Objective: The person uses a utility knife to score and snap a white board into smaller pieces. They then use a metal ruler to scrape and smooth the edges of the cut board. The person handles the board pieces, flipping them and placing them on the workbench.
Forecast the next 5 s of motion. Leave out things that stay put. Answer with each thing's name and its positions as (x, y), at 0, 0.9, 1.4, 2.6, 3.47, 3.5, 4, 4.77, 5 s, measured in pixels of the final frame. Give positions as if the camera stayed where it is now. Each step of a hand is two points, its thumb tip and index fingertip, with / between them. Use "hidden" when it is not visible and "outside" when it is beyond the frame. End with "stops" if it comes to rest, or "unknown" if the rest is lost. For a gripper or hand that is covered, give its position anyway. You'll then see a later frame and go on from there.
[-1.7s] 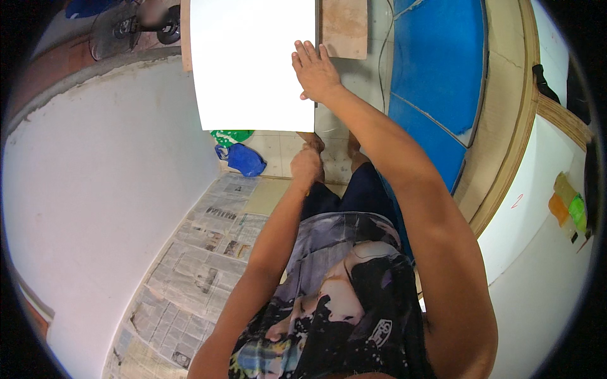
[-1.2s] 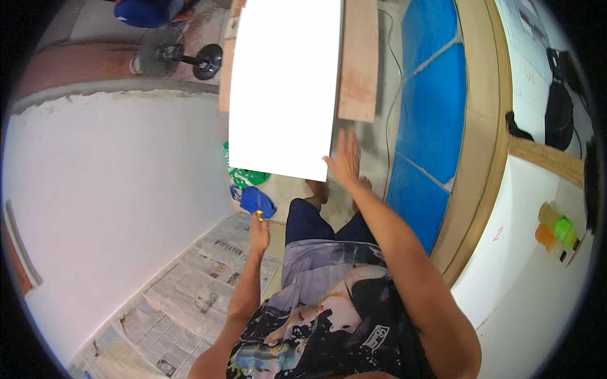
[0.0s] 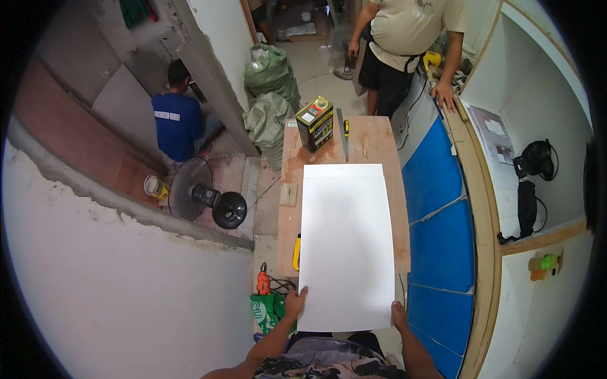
plain white board: (346, 244) (388, 201) (497, 189) (414, 332) (418, 284) (419, 284) (425, 279) stops
left hand: (305, 288)/(299, 294) (294, 258)/(295, 257) (335, 229)/(348, 209) (415, 274)/(415, 278) (414, 236)/(413, 237) (413, 236)/(412, 237) (412, 232)/(413, 234) (304, 289)/(294, 286) (309, 287)/(295, 286)
right hand: (392, 301)/(390, 304) (417, 297)/(407, 296) (459, 313)/(446, 316) (401, 352)/(400, 351) (419, 312)/(417, 305) (420, 312)/(417, 304) (425, 310)/(422, 302) (372, 295)/(381, 290) (373, 288)/(381, 287)

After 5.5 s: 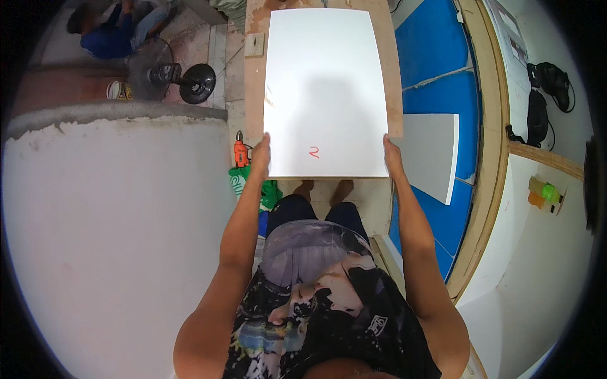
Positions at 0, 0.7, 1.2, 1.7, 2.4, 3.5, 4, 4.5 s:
white board marked with a red 2: (325, 90) (320, 87) (324, 88) (324, 88) (321, 72) (325, 68) stops
yellow utility knife: (264, 108) (264, 108) (264, 108) (264, 108) (264, 108) (259, 102) (383, 57) (393, 44)
left hand: (266, 132)/(275, 140) (264, 136)/(264, 142) (280, 146)/(275, 151) (283, 146)/(281, 157) (279, 135)/(275, 141) (263, 113)/(254, 111) (379, 57)/(377, 59) (421, 81)/(419, 80)
right hand: (386, 133)/(379, 140) (374, 135)/(376, 140) (369, 153)/(376, 151) (366, 151)/(375, 156) (366, 135)/(368, 139) (377, 231)/(375, 237) (399, 213)/(404, 209) (426, 183)/(442, 178)

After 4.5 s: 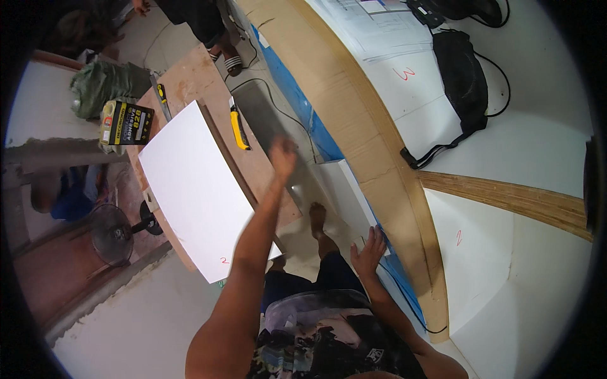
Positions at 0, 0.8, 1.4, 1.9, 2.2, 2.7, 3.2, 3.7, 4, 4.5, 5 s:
plain white board: (347, 197) (340, 217) (322, 205) (320, 197) (321, 186) (350, 248) (405, 347) (208, 354) (171, 287) (147, 306) (153, 363)
left hand: (291, 142)/(290, 140) (330, 175)/(319, 173) (319, 175)/(311, 178) (316, 171)/(315, 176) (299, 166)/(305, 168) (307, 246)/(309, 248) (331, 332)/(288, 297) (195, 342)/(164, 322) (166, 298)/(146, 284) (122, 325)/(102, 299) (119, 378)/(109, 358)
right hand: (354, 245)/(371, 228) (358, 251)/(364, 241) (330, 221)/(337, 209) (326, 209)/(334, 196) (328, 207)/(336, 192) (367, 272)/(377, 258) outside unknown

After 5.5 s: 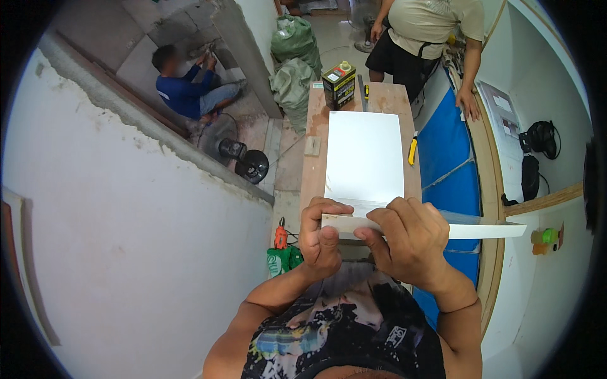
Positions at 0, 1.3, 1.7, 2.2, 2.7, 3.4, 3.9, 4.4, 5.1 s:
plain white board: (403, 223) (443, 232) (438, 227) (410, 217) (414, 210) (427, 181) (421, 171) (421, 160) (439, 173)
left hand: (329, 231)/(336, 207) (325, 247)/(319, 230) (342, 264)/(337, 237) (351, 238)/(336, 205) (367, 220)/(357, 199) (388, 137)/(380, 123) (392, 140)/(400, 104) (419, 80)/(387, 33) (466, 99)/(474, 50)
right hand: (362, 230)/(378, 219) (517, 247)/(511, 241) (507, 254)/(510, 240) (512, 233)/(515, 221) (413, 223)/(423, 205) (414, 141)/(424, 133) (431, 141)/(437, 104) (466, 144)/(482, 124) (458, 152)/(479, 127)

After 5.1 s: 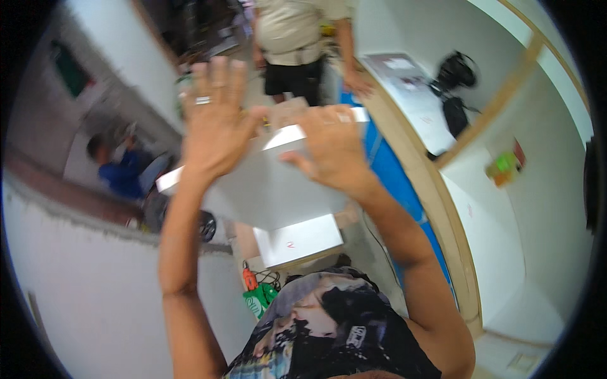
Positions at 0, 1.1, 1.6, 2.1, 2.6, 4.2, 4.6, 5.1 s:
plain white board: (270, 185) (289, 184) (280, 192) (296, 188) (239, 222) (288, 202) stops
left hand: (260, 108)/(240, 61) (368, 152)/(331, 87) (392, 128)/(364, 60) (326, 173)/(308, 137) (129, 227)/(108, 218) (278, 284)/(278, 285) (274, 272)/(276, 273) (319, 268)/(316, 273)
right hand: (286, 156)/(300, 120) (388, 128)/(348, 130) (398, 143)/(338, 117) (344, 226)/(341, 230) (344, 208)/(352, 203) (336, 209)/(342, 200) (350, 267)/(357, 262) (386, 268)/(387, 270)

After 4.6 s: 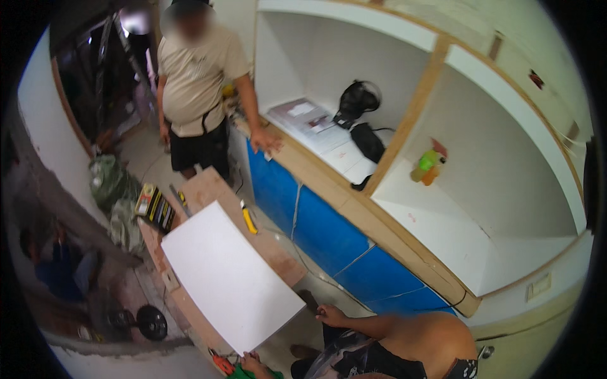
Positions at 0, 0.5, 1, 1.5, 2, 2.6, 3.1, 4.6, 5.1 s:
plain white board: (230, 273) (230, 273) (230, 273) (230, 273) (230, 273) (230, 273) (230, 273) (230, 273) (240, 307)
metal file with yellow-black handle: (185, 202) (185, 202) (185, 202) (185, 202) (185, 202) (180, 188) (264, 345) (301, 343) (300, 323)
left hand: (244, 351)/(247, 352) (288, 332)/(287, 337) (351, 279)/(347, 279) (273, 268)/(270, 271) (189, 217)/(189, 218) (180, 197)/(177, 199) (217, 348)/(227, 344) (305, 343)/(312, 338) (313, 333)/(301, 327)
right hand: (316, 317)/(320, 310) (351, 303)/(353, 304) (356, 277)/(357, 277) (307, 176)/(308, 162) (311, 179)/(314, 160) (313, 175)/(315, 159) (306, 178)/(306, 165) (313, 341)/(316, 343) (245, 293)/(236, 284)

